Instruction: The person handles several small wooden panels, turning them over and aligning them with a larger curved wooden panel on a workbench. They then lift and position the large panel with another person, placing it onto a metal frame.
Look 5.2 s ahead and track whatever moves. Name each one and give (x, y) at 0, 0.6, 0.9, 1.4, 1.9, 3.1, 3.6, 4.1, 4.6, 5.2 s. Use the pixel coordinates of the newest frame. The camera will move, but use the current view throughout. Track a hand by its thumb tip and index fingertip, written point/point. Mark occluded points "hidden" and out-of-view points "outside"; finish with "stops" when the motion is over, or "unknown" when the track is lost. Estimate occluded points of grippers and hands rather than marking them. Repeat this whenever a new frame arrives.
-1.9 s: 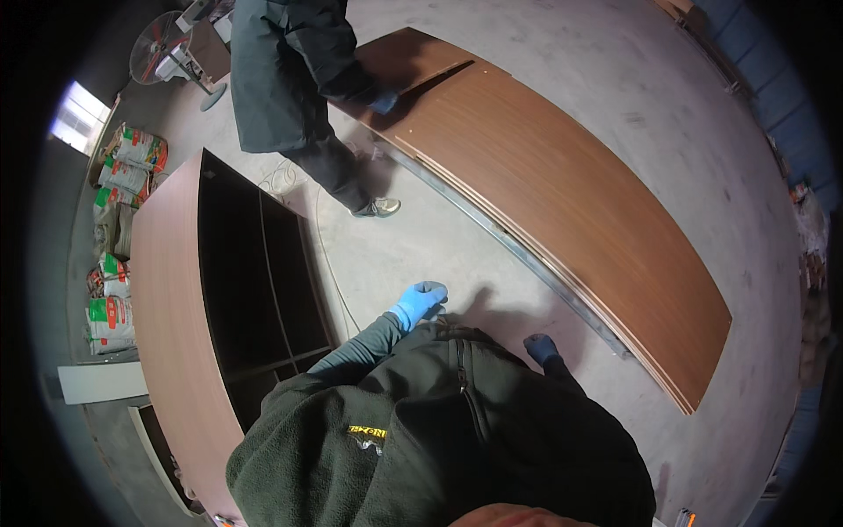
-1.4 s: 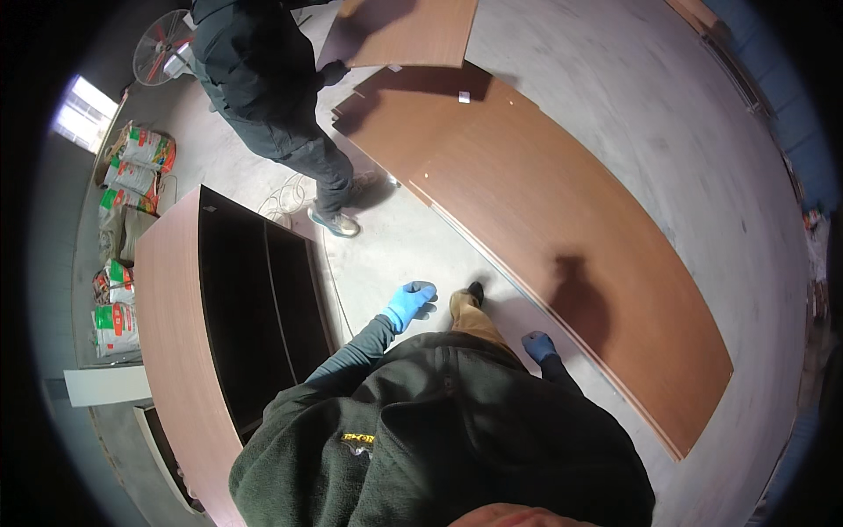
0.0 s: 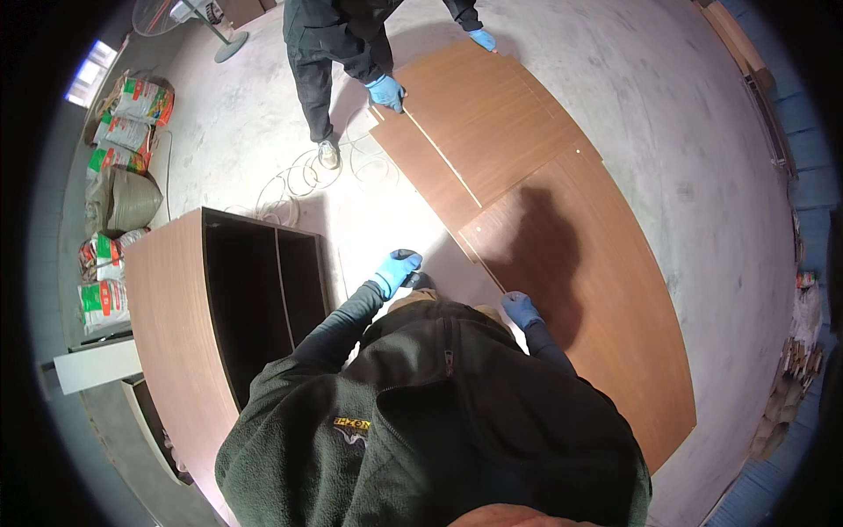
small brown wooden panel with notched corners: (485, 125) (485, 125) (485, 125) (473, 96) (474, 97) (476, 96) (481, 96) (490, 93) stops
left hand: (418, 254)/(419, 257) (414, 213)/(415, 217) (407, 185)/(408, 187) (391, 110)/(383, 109) (404, 96)/(400, 102) (408, 185)/(408, 191) (428, 164)/(420, 169) (405, 126)/(394, 123) (407, 131)/(394, 122) (400, 121)/(391, 124)
right hand: (504, 299)/(504, 302) (514, 287)/(514, 293) (508, 256)/(509, 261) (477, 250)/(481, 256) (442, 222)/(444, 230) (519, 155)/(537, 168) (529, 157)/(544, 165) (533, 151)/(550, 155) (533, 154)/(554, 159) (526, 152)/(548, 156)

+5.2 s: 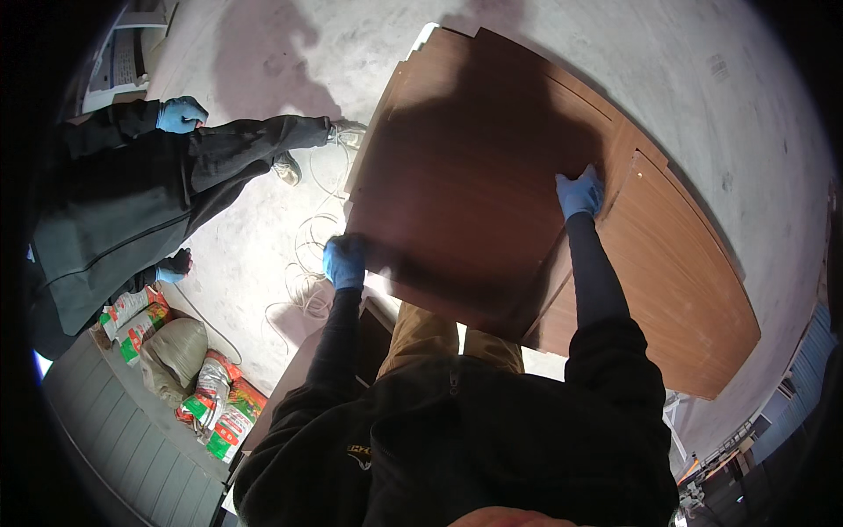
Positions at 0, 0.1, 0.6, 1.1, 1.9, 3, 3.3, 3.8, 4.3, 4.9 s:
left hand: (360, 236)/(351, 240) (353, 228)/(346, 234) (454, 168)/(423, 136) stops
right hand: (560, 176)/(593, 165) (556, 175)/(591, 165) (563, 169)/(590, 157) (563, 93)/(571, 97) (567, 91)/(573, 97) (555, 82)/(564, 89) (556, 83)/(567, 86) (557, 79)/(561, 81) (561, 74)/(561, 79) (552, 76)/(555, 80)

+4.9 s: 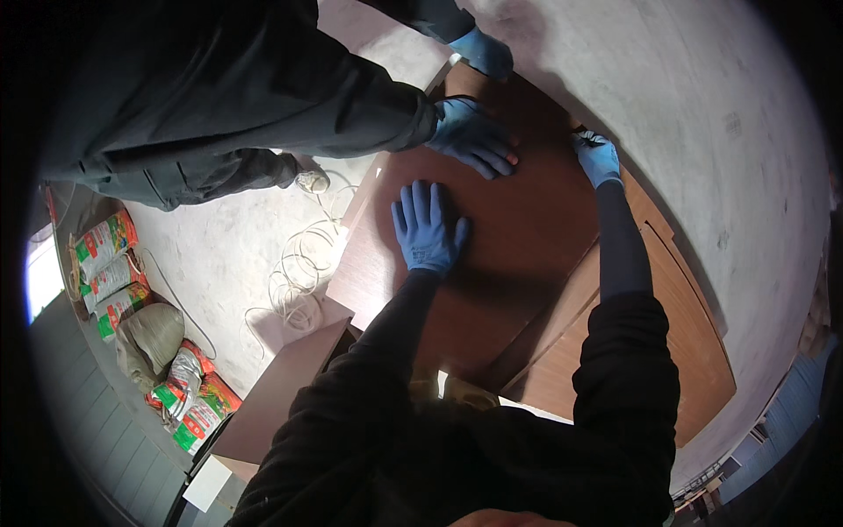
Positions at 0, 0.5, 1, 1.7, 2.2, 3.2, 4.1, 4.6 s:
small brown wooden panel with notched corners: (472, 224) (462, 226) (472, 239) (460, 237) (459, 248) (472, 234) (487, 237) (485, 229)
left hand: (464, 221)/(433, 185) (466, 218)/(435, 182) (381, 242)/(337, 225) (364, 260)/(346, 264) (366, 263)/(345, 265) (360, 265)/(348, 269) (490, 233)/(456, 197) (487, 234)/(457, 199)
right hand: (573, 135)/(575, 139) (566, 197)/(591, 186) (501, 309)/(541, 289) (495, 297)/(547, 278) (501, 292)/(552, 275) (499, 298)/(548, 279) (597, 239)/(595, 239) (603, 169)/(606, 172)

